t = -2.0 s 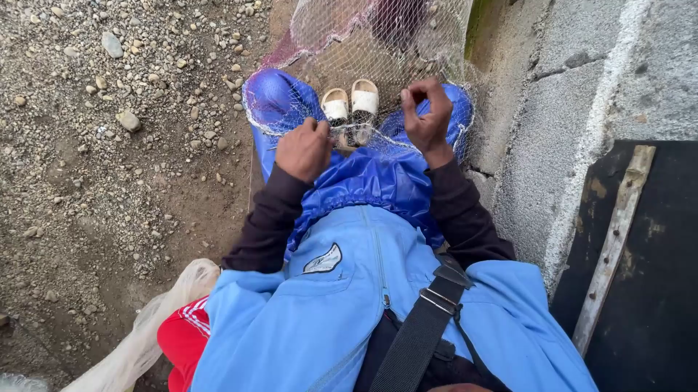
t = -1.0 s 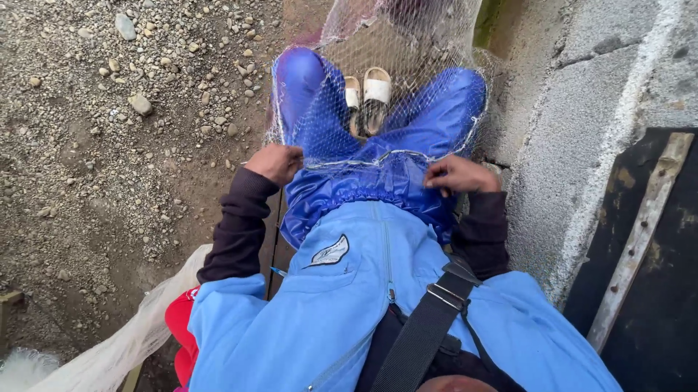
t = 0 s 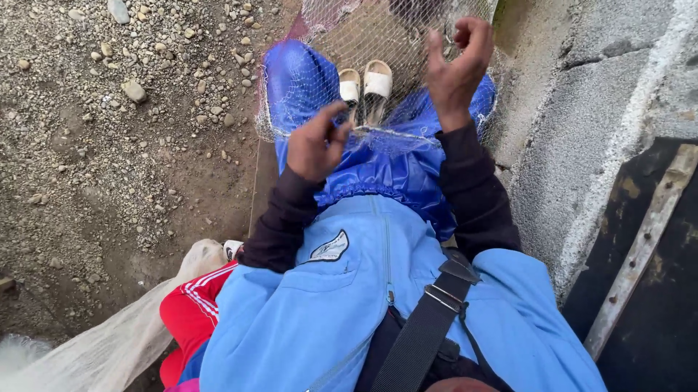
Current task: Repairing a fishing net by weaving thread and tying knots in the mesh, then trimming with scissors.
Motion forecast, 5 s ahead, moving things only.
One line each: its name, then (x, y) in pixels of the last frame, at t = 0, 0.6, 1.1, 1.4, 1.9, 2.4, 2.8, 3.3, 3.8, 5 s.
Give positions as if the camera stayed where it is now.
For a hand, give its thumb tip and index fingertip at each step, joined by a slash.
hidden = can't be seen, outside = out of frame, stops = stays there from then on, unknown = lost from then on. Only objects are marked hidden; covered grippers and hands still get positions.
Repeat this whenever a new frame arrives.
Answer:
white mesh fishing net: (376, 65) (386, 62) (376, 61) (374, 56) (387, 54) (411, 38) (419, 17) (402, 35) (396, 43) (386, 47)
thin netting needle with thread: hidden hidden hidden hidden hidden (333, 47) (376, 53) (429, 61) (394, 110) (367, 163)
left hand: (349, 127)/(344, 106) (297, 34)/(296, 40) (269, 32)/(267, 41) (259, 35)/(258, 41) (311, 57)/(301, 43) (403, 45)/(407, 32) (421, 47)/(419, 36) (459, 122)/(462, 111) (392, 150)/(396, 117) (396, 170)/(402, 164)
right hand: (439, 31)/(454, 29) (468, 55)/(475, 52) (469, 59)/(475, 57) (470, 59)/(474, 58) (462, 55)/(466, 54) (457, 62)/(461, 66) (457, 65)/(463, 67) (456, 64)/(463, 61) (461, 44)/(463, 42) (431, 54)/(427, 41)

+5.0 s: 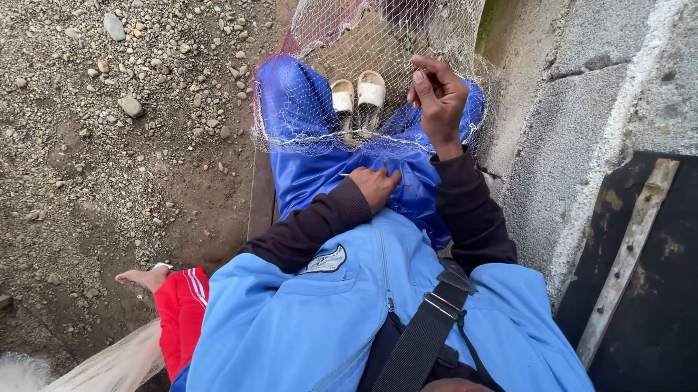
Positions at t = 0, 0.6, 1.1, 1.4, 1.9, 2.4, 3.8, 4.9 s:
white mesh fishing net: (373, 68) (370, 66) (372, 64) (372, 65) (374, 64) (386, 58) stops
thin netting needle with thread: (360, 176) (360, 177) (357, 175) (372, 184) (370, 183) (354, 83) (471, 161) (418, 151)
left hand: (388, 183)/(395, 176) (390, 184)/(396, 177) (384, 185)/(391, 180) (397, 200)/(413, 192) (396, 199)/(411, 189) (351, 74)/(375, 74) (454, 141)/(481, 144) (420, 138)/(427, 124)
right hand: (417, 74)/(412, 61) (407, 69)/(407, 66) (409, 70)/(407, 71) (402, 77)/(409, 59) (405, 70)/(409, 61) (405, 73)/(408, 67) (419, 79)/(419, 88) (411, 80)/(415, 77)

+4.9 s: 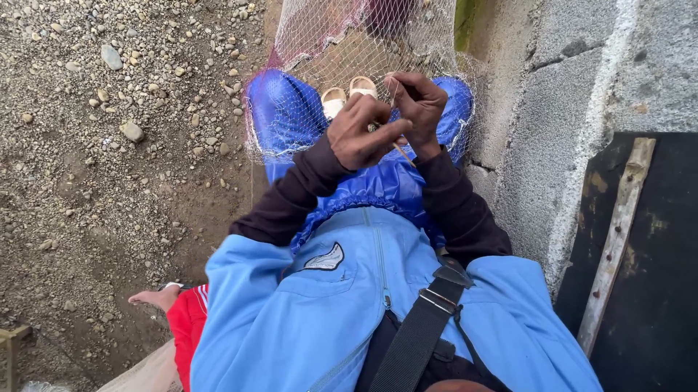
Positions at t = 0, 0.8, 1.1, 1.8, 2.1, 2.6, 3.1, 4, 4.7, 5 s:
thin netting needle with thread: (399, 149) (358, 146) (365, 154) (365, 154) (362, 151) hidden hidden (375, 164) (382, 179) (379, 144)
left hand: (400, 137)/(405, 122) (355, 149)/(360, 142) (357, 157)/(364, 149) (355, 161)/(363, 151) (352, 156)/(356, 153) (349, 152)/(354, 143) (349, 152)/(356, 143) (369, 164)/(375, 147) (374, 174)/(385, 163) (343, 119)/(341, 97)
right hand: (388, 81)/(391, 78) (378, 75)/(383, 75) (380, 74)/(383, 73) (379, 72)/(381, 72) (380, 72)/(380, 76) (383, 68)/(379, 59) (383, 61)/(381, 61) (379, 69)/(382, 50) (382, 70)/(381, 59) (385, 70)/(384, 62)

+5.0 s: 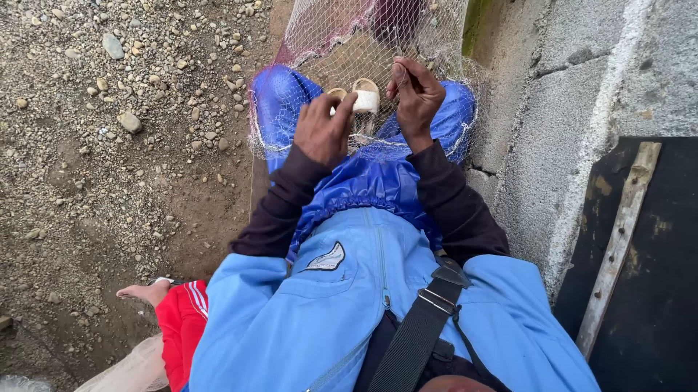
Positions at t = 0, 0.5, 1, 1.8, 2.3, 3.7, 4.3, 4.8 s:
white mesh fishing net: (368, 68) (384, 50) (397, 47) (361, 39) (373, 62) (376, 64) (369, 63) (369, 63)
thin netting needle with thread: (386, 142) (384, 61) (392, 59) (427, 67) (458, 166) (391, 152) (371, 162) (363, 166)
left hand: (351, 116)/(351, 93) (373, 56)/(367, 49) (377, 53)/(380, 36) (414, 64)/(412, 58) (443, 156)/(452, 155) (403, 155)/(408, 129) (350, 150)/(358, 135) (356, 172)/(368, 161)
right hand: (397, 68)/(397, 60) (392, 72)/(392, 66) (399, 72)/(397, 68) (396, 78)/(399, 90) (402, 78)/(403, 67) (398, 75)/(398, 71) stops

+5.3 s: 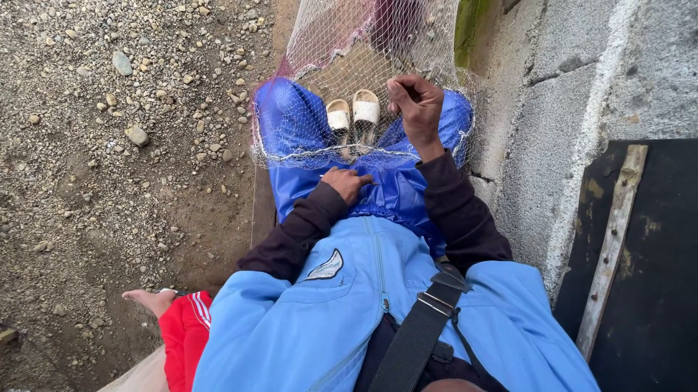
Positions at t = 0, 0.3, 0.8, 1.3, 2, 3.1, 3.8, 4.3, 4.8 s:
thin netting needle with thread: (354, 180) (354, 178) (365, 143) (382, 85) (401, 107) (401, 194) hidden hidden (377, 99)
left hand: (357, 184)/(376, 180) (365, 185)/(384, 178) (333, 131)/(348, 115) (381, 86)/(364, 75) (418, 117)/(420, 114) (411, 184)/(433, 162) (337, 158)/(354, 140) (287, 137)/(298, 133) (353, 98)/(366, 93)
right hand: (392, 83)/(390, 83) (392, 88)/(391, 85) (406, 82)/(407, 83) (407, 87)/(409, 85) (403, 102)/(404, 103) (386, 83)/(390, 86) (418, 73)/(427, 69) (422, 72)/(426, 77) (426, 90)/(431, 97)

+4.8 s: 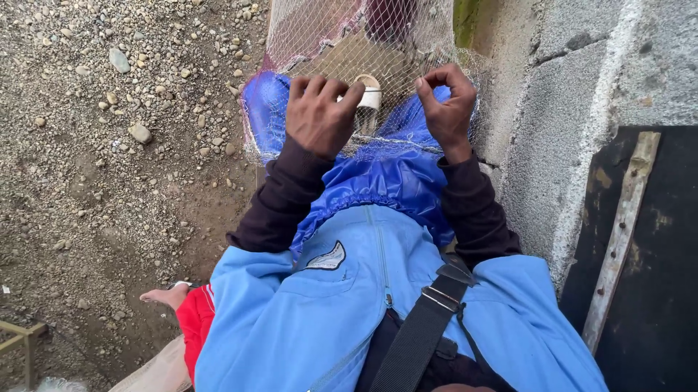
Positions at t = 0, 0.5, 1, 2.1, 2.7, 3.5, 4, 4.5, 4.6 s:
white mesh fishing net: (362, 65) (372, 51) (372, 52) (359, 65) (356, 64) (353, 66) stops
thin netting needle with thread: (369, 89) (369, 73) hidden hidden (395, 190) (365, 163) hidden hidden hidden
left hand: (344, 90)/(357, 84) (353, 70)/(356, 62) (360, 75)/(359, 77) (389, 172)/(399, 151) (406, 181)/(422, 171) (375, 173)/(385, 158) (372, 159)/(379, 149) stops
right hand: (420, 77)/(426, 84) (419, 80)/(425, 88) (421, 80)/(427, 87) (409, 71)/(412, 71) (383, 76)/(386, 59) (390, 64)/(384, 55) (389, 72)/(384, 63) (383, 74)/(381, 69) (385, 74)/(381, 70)

